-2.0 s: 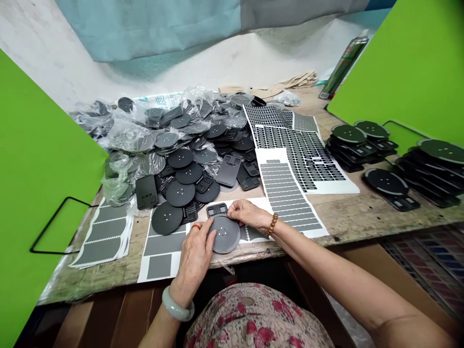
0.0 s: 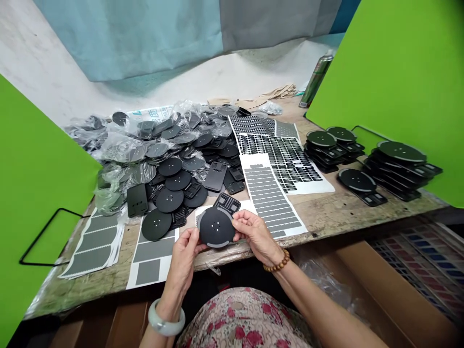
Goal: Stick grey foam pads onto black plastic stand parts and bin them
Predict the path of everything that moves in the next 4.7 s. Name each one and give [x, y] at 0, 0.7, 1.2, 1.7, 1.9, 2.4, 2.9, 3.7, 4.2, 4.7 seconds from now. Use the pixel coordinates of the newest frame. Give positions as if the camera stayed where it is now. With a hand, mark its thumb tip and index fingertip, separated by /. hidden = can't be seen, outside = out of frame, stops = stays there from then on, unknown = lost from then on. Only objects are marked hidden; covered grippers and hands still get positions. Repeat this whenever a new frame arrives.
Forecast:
black plastic stand part with round disc: [219, 222] [225, 229] [226, 234] [223, 232] [225, 224] [212, 242] [213, 238] [260, 235] [367, 175] [363, 176]
left hand: [200, 227]/[204, 230] [209, 236]/[206, 231] [209, 238]/[207, 233] [205, 231]/[201, 224] [191, 221]/[203, 217] [177, 215]/[198, 205] [187, 215]/[203, 208] [253, 231]/[237, 219] [245, 234]/[234, 223] [241, 238]/[231, 228]
right hand: [231, 221]/[233, 220] [251, 221]/[251, 228] [254, 215]/[250, 224] [245, 224]/[245, 227] [247, 224]/[246, 223] [243, 251]/[231, 249] [242, 259]/[226, 250] [263, 256]/[269, 223] [356, 188]/[379, 176] [355, 187]/[375, 179]

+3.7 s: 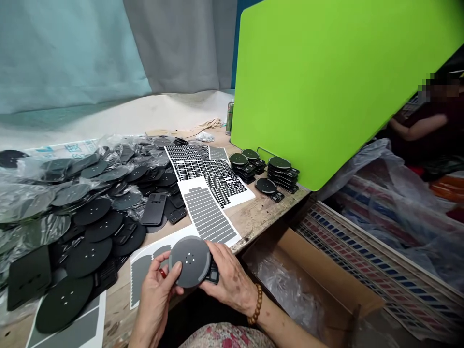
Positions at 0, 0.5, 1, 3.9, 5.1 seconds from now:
black plastic stand part with round disc: [192, 262] [265, 184] stops
cardboard box with plastic liner: [301, 288] [301, 288] [301, 288] [281, 251] [280, 255]
left hand: [185, 261]/[174, 252] [180, 266]/[174, 257] [178, 272]/[172, 264] [189, 295]/[181, 275] [156, 322]/[155, 284]
right hand: [201, 283]/[201, 246] [263, 194]/[272, 183] [265, 192]/[274, 184] [276, 268]/[278, 268] [272, 293]/[270, 294]

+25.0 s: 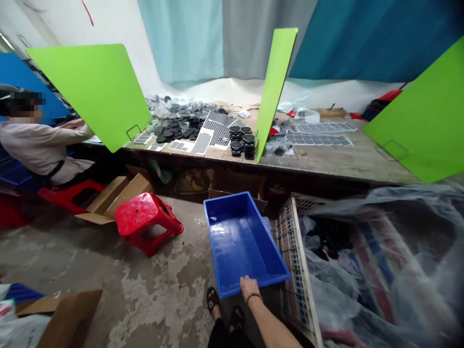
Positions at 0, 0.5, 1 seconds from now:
left hand: [193, 321]/[191, 307] [203, 295]/[202, 292] [217, 272]/[215, 270]
right hand: [237, 286]/[240, 281] [251, 277]/[250, 276] [278, 271]/[276, 265]

